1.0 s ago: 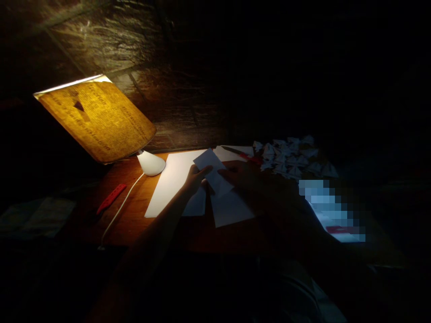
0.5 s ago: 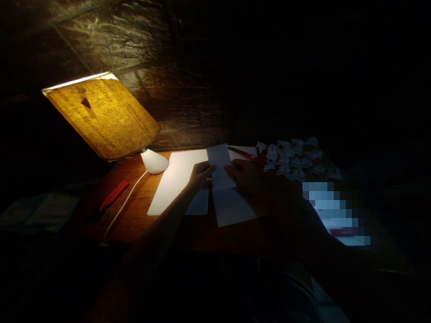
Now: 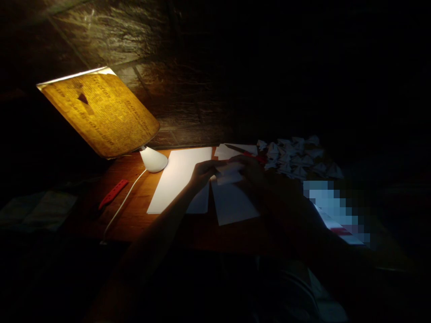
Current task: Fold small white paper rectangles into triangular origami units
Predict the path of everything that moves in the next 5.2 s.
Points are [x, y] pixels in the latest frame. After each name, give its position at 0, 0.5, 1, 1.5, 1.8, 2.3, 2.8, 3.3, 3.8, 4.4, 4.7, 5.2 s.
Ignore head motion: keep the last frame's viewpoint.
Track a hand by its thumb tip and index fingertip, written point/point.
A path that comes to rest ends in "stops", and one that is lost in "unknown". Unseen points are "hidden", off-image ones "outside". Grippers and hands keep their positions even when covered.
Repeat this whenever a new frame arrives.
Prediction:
small white folded paper: [228, 172] [221, 167] [220, 168] [217, 167] [220, 168] [219, 170] [218, 172] stops
left hand: [221, 169]/[223, 166] [215, 164]/[216, 161] [211, 162]/[218, 164] [222, 166]/[214, 167] [223, 169]/[219, 164] [220, 163]/[212, 171] [222, 166]/[218, 169] [221, 166]/[218, 170] [221, 167]/[218, 170] [221, 165]/[217, 169] [220, 164]/[215, 169] [219, 163]/[213, 168]
right hand: [231, 163]/[230, 165] [224, 166]/[228, 170] [226, 169]/[225, 168] [220, 171]/[223, 170] [224, 167]/[233, 173] [222, 167]/[229, 173] [221, 167]/[226, 175] [220, 168]/[220, 171] [221, 168]/[222, 173] [224, 166]/[224, 171] stops

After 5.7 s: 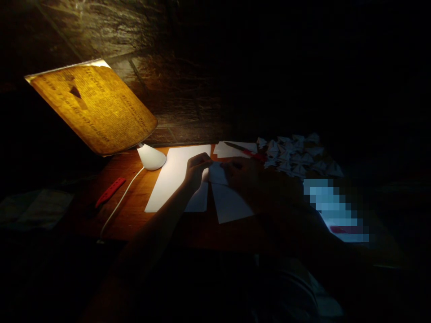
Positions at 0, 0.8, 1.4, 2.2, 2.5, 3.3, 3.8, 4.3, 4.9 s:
small white folded paper: [218, 174] [219, 179] [224, 181] [222, 173] [222, 172] [224, 179] [224, 181] [221, 177] [222, 175]
left hand: [214, 162]/[207, 167] [223, 167]/[213, 173] [227, 168]/[212, 177] [220, 160]/[208, 171] [218, 158]/[210, 168] [225, 168]/[219, 171] [224, 170]/[218, 173] [221, 167]/[213, 170] [219, 162]/[210, 167]
right hand: [222, 164]/[224, 171] [222, 164]/[228, 171] [222, 165]/[228, 171] [225, 159]/[234, 167] [228, 158]/[232, 165] [223, 165]/[230, 170] [223, 169]/[228, 172] [223, 165]/[229, 171] [224, 162]/[231, 168]

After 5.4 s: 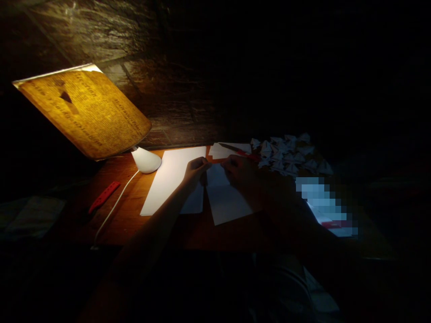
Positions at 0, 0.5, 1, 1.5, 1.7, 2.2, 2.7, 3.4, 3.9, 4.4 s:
small white folded paper: [217, 176] [216, 178] [214, 175] [210, 173] [210, 174] [209, 175] [210, 169] [213, 173] [222, 163] [222, 162]
left hand: [215, 163]/[205, 168] [218, 168]/[211, 171] [215, 165]/[205, 170] [210, 160]/[200, 167] [212, 160]/[204, 168] [207, 163]/[201, 166] [205, 155]/[200, 163] [218, 168]/[215, 170] [218, 176]/[215, 156] [215, 172]/[216, 155]
right hand: [219, 162]/[226, 168] [219, 165]/[224, 170] [216, 168]/[225, 172] [211, 171]/[224, 175] [211, 174]/[224, 177] [215, 170]/[225, 175] [212, 171]/[222, 176] [214, 171]/[217, 174] [220, 158]/[225, 165] [218, 161]/[223, 170]

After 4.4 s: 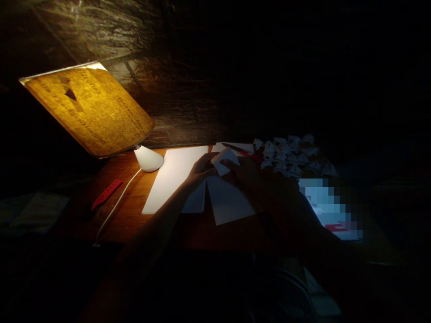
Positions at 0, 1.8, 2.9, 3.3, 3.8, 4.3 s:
small white folded paper: [224, 161] [218, 176] [220, 177] [219, 178] [221, 184] [218, 178]
left hand: [218, 172]/[218, 154] [213, 161]/[214, 169] [222, 169]/[219, 173] [221, 167]/[215, 174] [225, 172]/[211, 181] [220, 164]/[211, 175]
right hand: [221, 160]/[226, 170] [218, 169]/[226, 171] [220, 162]/[223, 169] [218, 166]/[225, 172] stops

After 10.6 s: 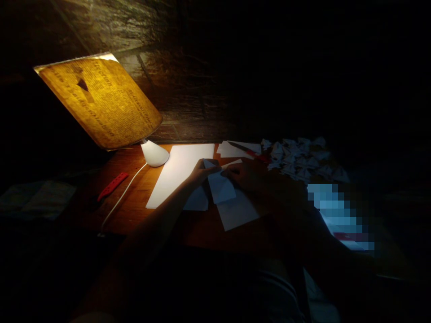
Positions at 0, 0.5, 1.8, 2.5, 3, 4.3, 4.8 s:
left hand: [223, 169]/[214, 172] [223, 168]/[213, 171] [215, 159]/[208, 166] [214, 155]/[203, 164] [224, 166]/[217, 169] [224, 172]/[219, 173] [224, 172]/[217, 173]

